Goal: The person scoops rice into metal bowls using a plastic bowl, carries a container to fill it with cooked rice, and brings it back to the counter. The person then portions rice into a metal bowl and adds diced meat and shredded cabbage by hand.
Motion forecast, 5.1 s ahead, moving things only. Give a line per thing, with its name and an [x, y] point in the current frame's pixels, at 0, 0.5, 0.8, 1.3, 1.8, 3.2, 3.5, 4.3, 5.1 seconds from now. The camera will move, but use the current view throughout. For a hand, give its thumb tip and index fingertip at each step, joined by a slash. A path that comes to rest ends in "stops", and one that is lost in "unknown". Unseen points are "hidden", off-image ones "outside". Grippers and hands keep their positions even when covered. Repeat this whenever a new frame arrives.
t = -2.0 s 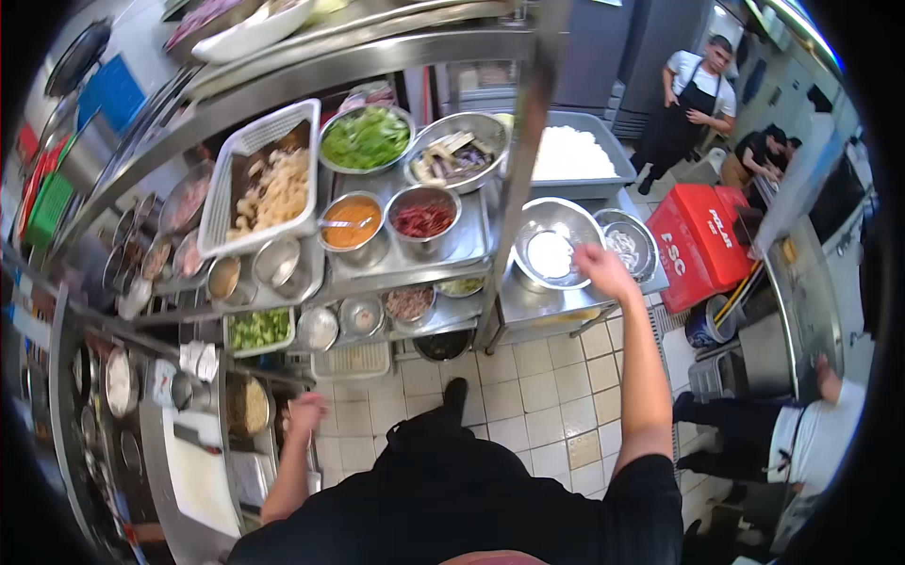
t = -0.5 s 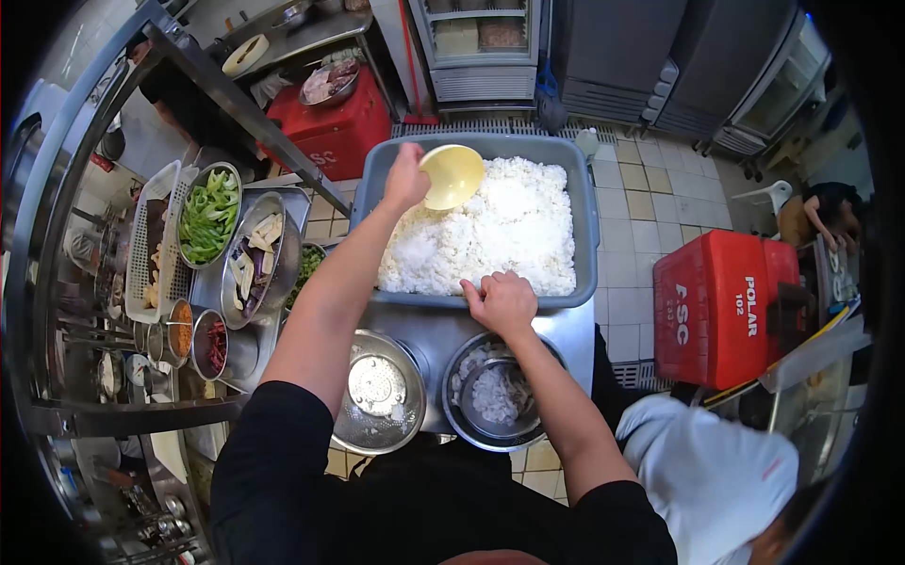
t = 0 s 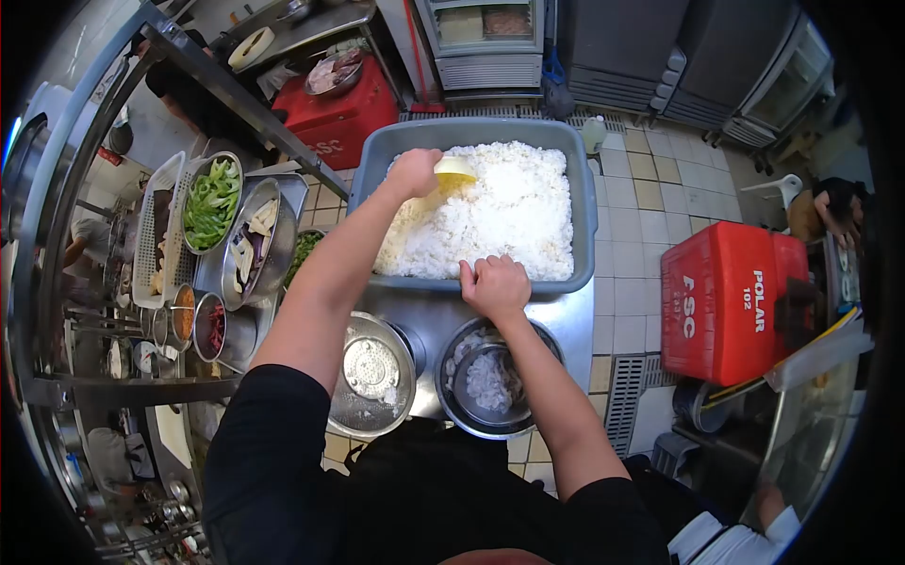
yellow plastic bowl: [452, 174] [386, 186] [387, 211] [249, 460] [181, 442] [108, 371] [108, 370] [105, 373] [107, 365]
left hand: [427, 175]/[435, 164] [368, 201]/[372, 184] [379, 248]/[386, 225] [276, 453]/[274, 415] [182, 453]/[185, 445] [100, 386]/[96, 381] [99, 384]/[96, 378] [99, 388]/[98, 384] [99, 382]/[96, 376]
right hand: [467, 266]/[482, 278] [469, 266]/[483, 274] [479, 259]/[486, 249] [257, 475]/[256, 424] [184, 454]/[166, 427] [106, 355]/[106, 350] [105, 373]/[102, 364] [104, 363]/[105, 360] [106, 371]/[100, 361]

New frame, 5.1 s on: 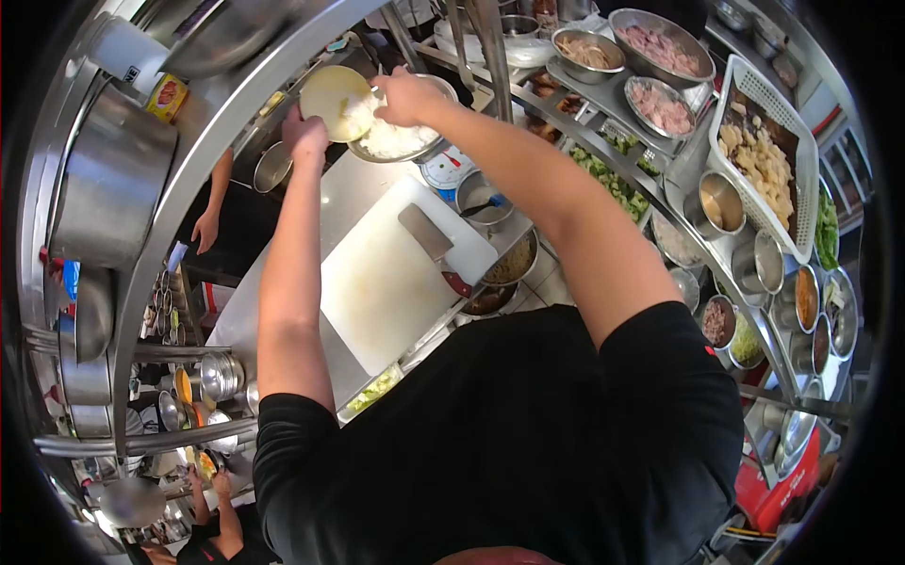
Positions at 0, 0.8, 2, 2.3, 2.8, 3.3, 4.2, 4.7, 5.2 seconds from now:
yellow plastic bowl: [337, 103] [323, 114] [767, 468] [815, 463] [849, 366] hidden hidden hidden hidden
metal bowl of white rice: [402, 123] [402, 123] [400, 118] [395, 102] [498, 214] [628, 391] [668, 370] [674, 360] [661, 373]
handful of diced meat: hidden hidden hidden hidden hidden hidden [722, 326] [682, 350] [668, 361]
left hand: [314, 119]/[312, 102] [297, 126]/[312, 126] [367, 145]/[371, 147] [366, 122]/[367, 118] [459, 264]/[460, 255] [593, 409]/[596, 404] [645, 388]/[646, 384] [654, 378]/[656, 374] [640, 396]/[641, 387]
right hand: [381, 114]/[374, 84] [344, 78]/[346, 73] [754, 477]/[744, 478] [800, 469]/[793, 469] unknown

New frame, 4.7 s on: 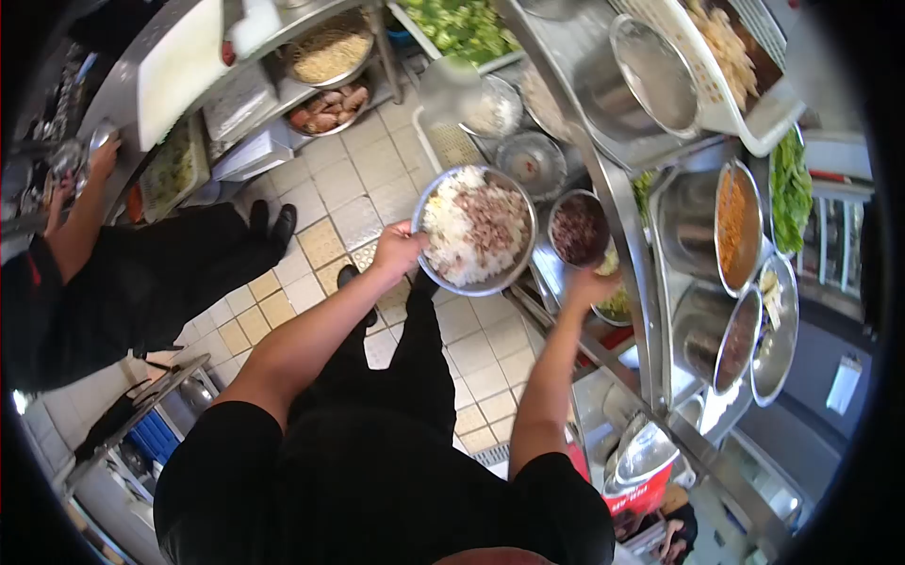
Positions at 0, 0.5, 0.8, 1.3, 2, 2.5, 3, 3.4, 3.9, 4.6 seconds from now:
metal bowl of white rice: [474, 230] [446, 242] [446, 239] [453, 228] [474, 221] [464, 236] [460, 237] [437, 270] [248, 382] [119, 406]
handful of diced meat: [489, 220] [463, 228] [464, 227] [467, 219] [471, 194] [457, 213] [450, 211] [439, 227] hidden hidden
handful of shredded cabbage: hidden hidden hidden [622, 303] [473, 224] [466, 239] [464, 242] [433, 282] [239, 406] [120, 420]
handful of chopped green onions: hidden hidden hidden hidden hidden hidden hidden [564, 259] [204, 417] [87, 439]
left hand: [429, 240]/[435, 235] [403, 259]/[410, 247] [402, 258]/[409, 249] [407, 243]/[414, 236] [427, 229]/[433, 225] [414, 248]/[421, 240] [411, 251]/[418, 244] [393, 275]/[397, 268] [256, 374]/[259, 368] [149, 407]/[147, 401]
right hand: [592, 257]/[604, 259] [605, 273]/[617, 278] [612, 271]/[616, 276] [639, 291]/[649, 290] [510, 244]/[512, 214] [605, 218]/[608, 216] [619, 227]/[624, 224] [557, 254]/[564, 234] [241, 404]/[218, 378] [104, 409]/[95, 410]

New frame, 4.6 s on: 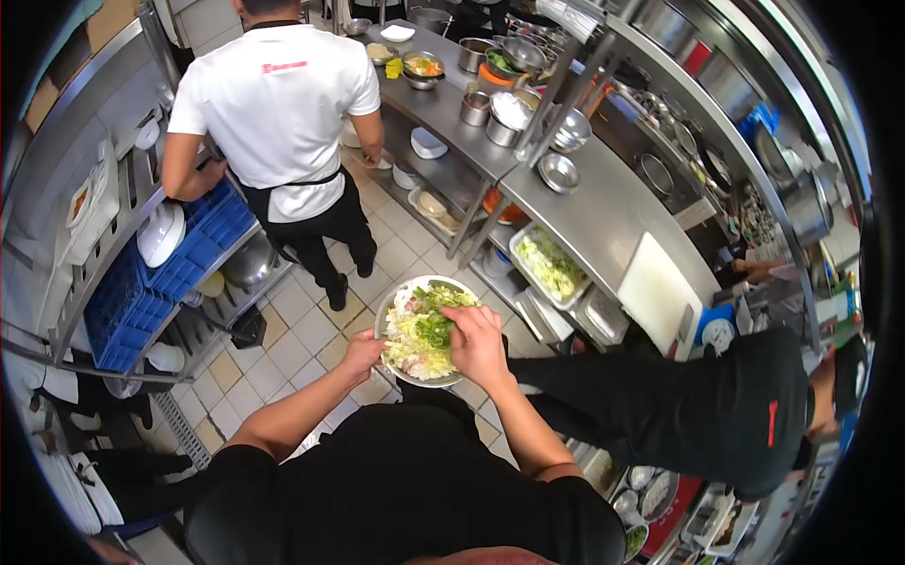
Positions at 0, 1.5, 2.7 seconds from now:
metal bowl of white rice: [428, 332] [316, 45] [371, 20]
handful of shredded cabbage: [419, 343] [315, 50] [366, 21]
handful of chopped green onions: [436, 322] [319, 39] [376, 19]
small metal bowl of noodles: [379, 52] [369, 34] [415, 13]
left hand: [390, 342]/[395, 336] [293, 85]/[296, 83] [359, 37]/[362, 40]
right hand: [455, 334]/[448, 311] [363, 52]/[367, 48] [377, 31]/[389, 33]

